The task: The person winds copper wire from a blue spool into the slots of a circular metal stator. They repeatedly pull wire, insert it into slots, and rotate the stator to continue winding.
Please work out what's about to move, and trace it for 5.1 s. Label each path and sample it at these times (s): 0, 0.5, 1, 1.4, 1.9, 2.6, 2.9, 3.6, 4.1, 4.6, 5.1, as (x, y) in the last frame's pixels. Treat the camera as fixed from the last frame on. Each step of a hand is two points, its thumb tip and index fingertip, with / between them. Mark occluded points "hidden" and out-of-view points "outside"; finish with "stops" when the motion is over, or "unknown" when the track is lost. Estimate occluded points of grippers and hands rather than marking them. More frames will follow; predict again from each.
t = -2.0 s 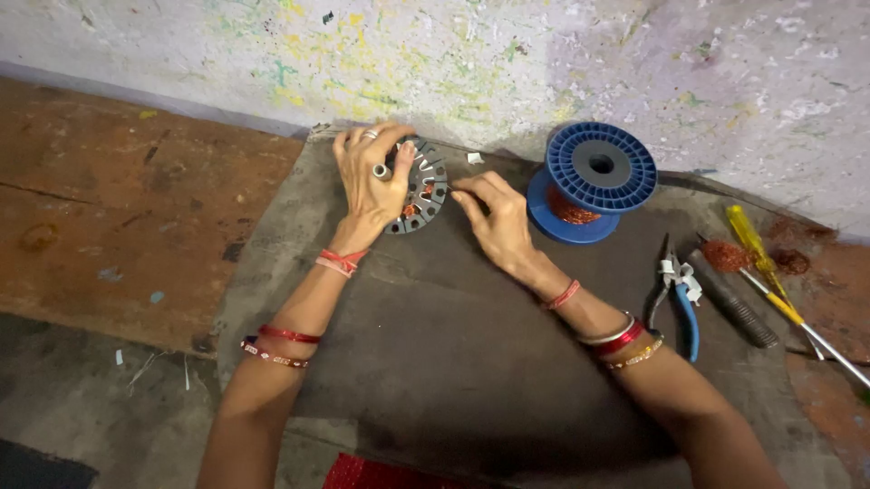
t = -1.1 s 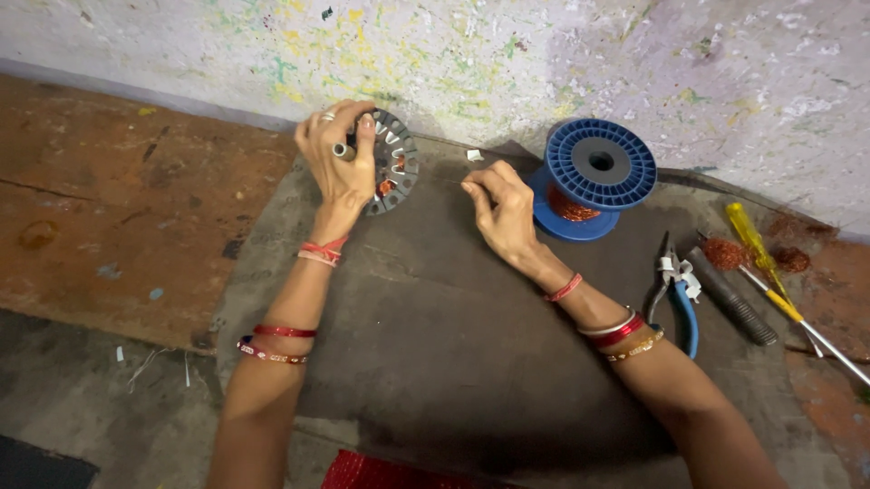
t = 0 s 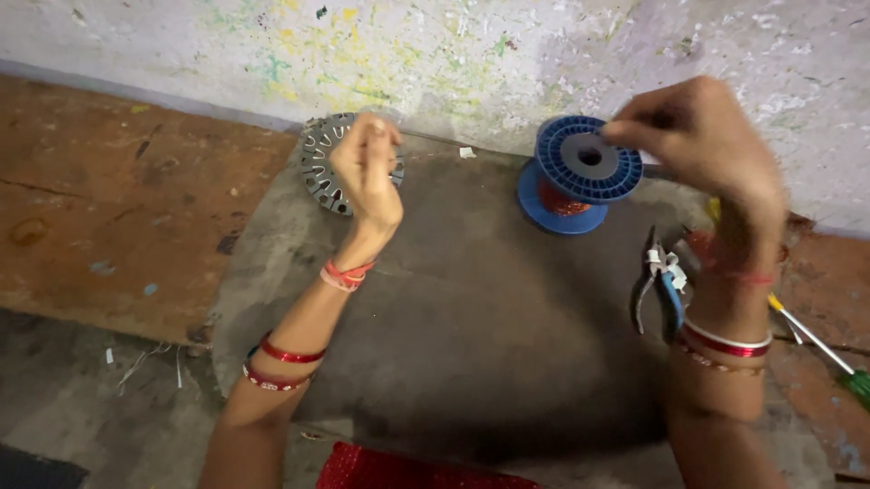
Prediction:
thin copper wire strand: hidden hidden hidden hidden hidden hidden hidden (535, 202) (446, 194) (476, 197) (524, 216)
left hand: (384, 126)/(399, 142) (529, 279)/(521, 266) (516, 223)/(516, 206) (494, 219)/(483, 182) (461, 170)/(477, 173) (475, 187)/(469, 133) (509, 182)/(536, 112) (526, 203)/(520, 210) (422, 206)/(419, 204) (467, 200)/(452, 220) (515, 211)/(518, 212)
right hand: (611, 132)/(612, 128) (468, 189)/(474, 183) (451, 200)/(452, 201) (456, 193)/(453, 186) (599, 107)/(598, 92) (547, 203)/(564, 122) (552, 205)/(554, 122) (545, 189)/(571, 118) (545, 180)/(575, 120) (550, 195)/(534, 169) (476, 265)/(476, 263)

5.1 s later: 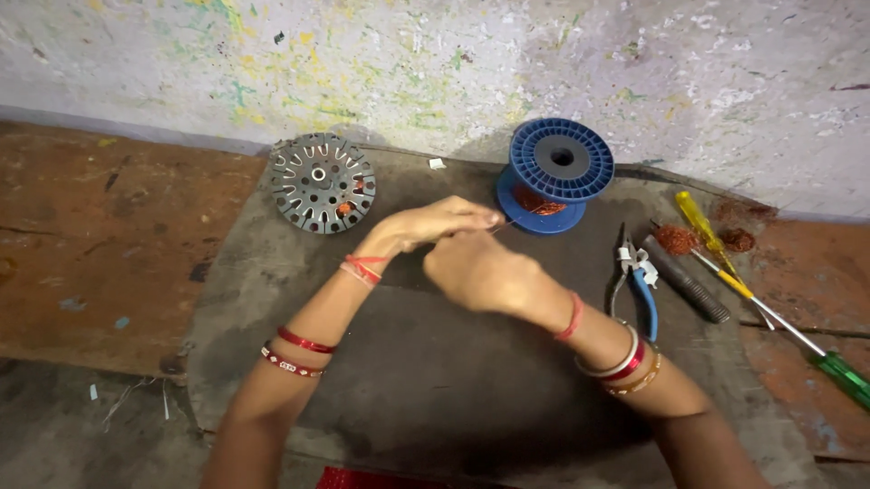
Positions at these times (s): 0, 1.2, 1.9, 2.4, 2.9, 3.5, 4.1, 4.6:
left hand: (492, 219)/(496, 220) (476, 216)/(477, 175) (483, 226)/(490, 227) (487, 216)/(490, 228) (487, 217)/(489, 230) (486, 216)/(487, 228) (491, 215)/(494, 225) (491, 213)/(494, 224)
right hand: (456, 274)/(457, 273) (511, 158)/(559, 167) (546, 215)/(560, 170) (495, 178)/(547, 168) (540, 184)/(552, 121) (520, 169)/(547, 110) (501, 170)/(523, 113) (520, 188)/(527, 123)

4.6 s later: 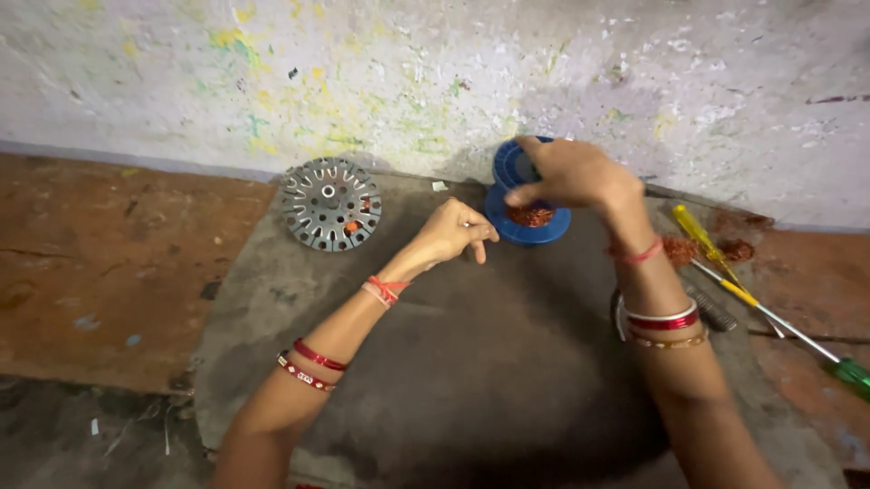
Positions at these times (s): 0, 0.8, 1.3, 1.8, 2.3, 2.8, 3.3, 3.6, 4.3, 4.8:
blue spool of copper wire: (536, 190) (537, 189) (539, 196) (539, 198) (539, 196) (538, 199) (535, 198) (533, 201) (541, 196) (551, 200)
thin copper wire strand: (498, 234) (495, 228) (492, 226) (490, 227) (487, 219) (475, 217) (473, 219) stops
left hand: (491, 229)/(494, 240) (489, 222)/(493, 232) (484, 221)/(487, 231) (482, 224)/(486, 231) (479, 217)/(483, 225) (467, 213)/(471, 220) (464, 213)/(467, 220) (464, 217)/(467, 222) stops
right hand: (519, 204)/(523, 143) (520, 206)/(519, 141) (528, 209)/(526, 161) (508, 212)/(517, 149) (506, 206)/(522, 164) (504, 194)/(520, 128) (532, 199)/(530, 138) (507, 212)/(521, 161) (574, 217)/(543, 160) (513, 201)/(531, 144)

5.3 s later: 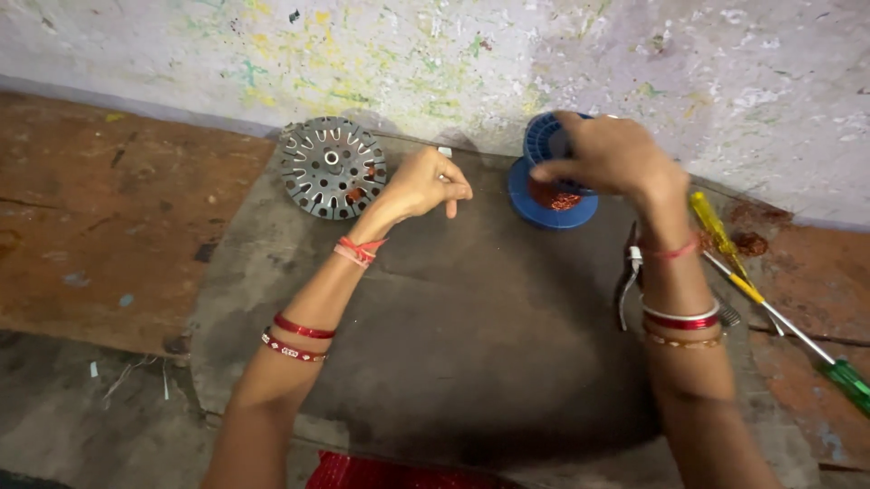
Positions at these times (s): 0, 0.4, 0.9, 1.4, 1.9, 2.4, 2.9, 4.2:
blue spool of copper wire: (563, 170) (559, 172) (559, 174) (565, 174) (558, 167) (549, 171) stops
thin copper wire strand: (473, 193) (475, 192) (474, 194) (476, 192) (475, 194) (477, 197) (465, 175) (461, 181)
left hand: (466, 190)/(467, 193) (465, 192)/(467, 195) (467, 191)/(468, 196) (470, 191)/(470, 196) (469, 196)/(471, 201) (470, 197)/(470, 202) (457, 176)/(456, 176) (384, 156)/(340, 106)
right hand: (547, 177)/(571, 120) (586, 193)/(570, 139) (534, 178)/(548, 130) (513, 174)/(540, 114) (513, 166)/(543, 104) (531, 184)/(539, 113) (570, 188)/(548, 125) (525, 187)/(532, 126)

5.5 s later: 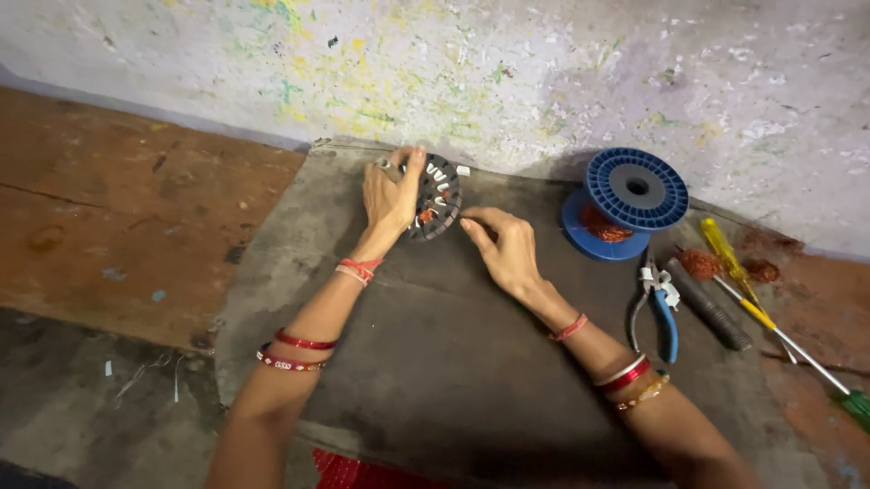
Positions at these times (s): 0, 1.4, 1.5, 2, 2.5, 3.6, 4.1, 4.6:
thin copper wire strand: (462, 217) (485, 203) (486, 200) (497, 233) (526, 232) (468, 215) (453, 232) (458, 219)
left hand: (422, 153)/(415, 154) (426, 170)/(419, 150) stops
right hand: (468, 222)/(470, 208) (497, 205)/(490, 211) (498, 205)/(492, 210) (489, 224)/(494, 178) (473, 226)/(462, 182) (477, 217)/(471, 207) (461, 234)/(466, 235) (470, 226)/(460, 218)

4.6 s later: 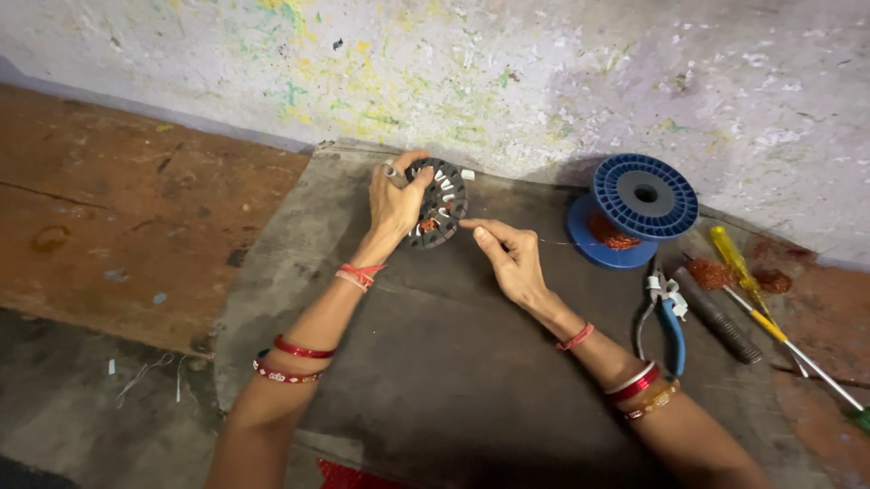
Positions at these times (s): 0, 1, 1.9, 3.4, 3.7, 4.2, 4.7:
thin copper wire strand: (464, 224) hidden (473, 207) hidden hidden hidden (461, 224)
right hand: (477, 231)/(466, 223) (515, 203)/(526, 181) (477, 215)/(479, 192) (511, 204)/(512, 192) (474, 235)/(482, 197) (484, 220)/(477, 191) (466, 228)/(471, 222)

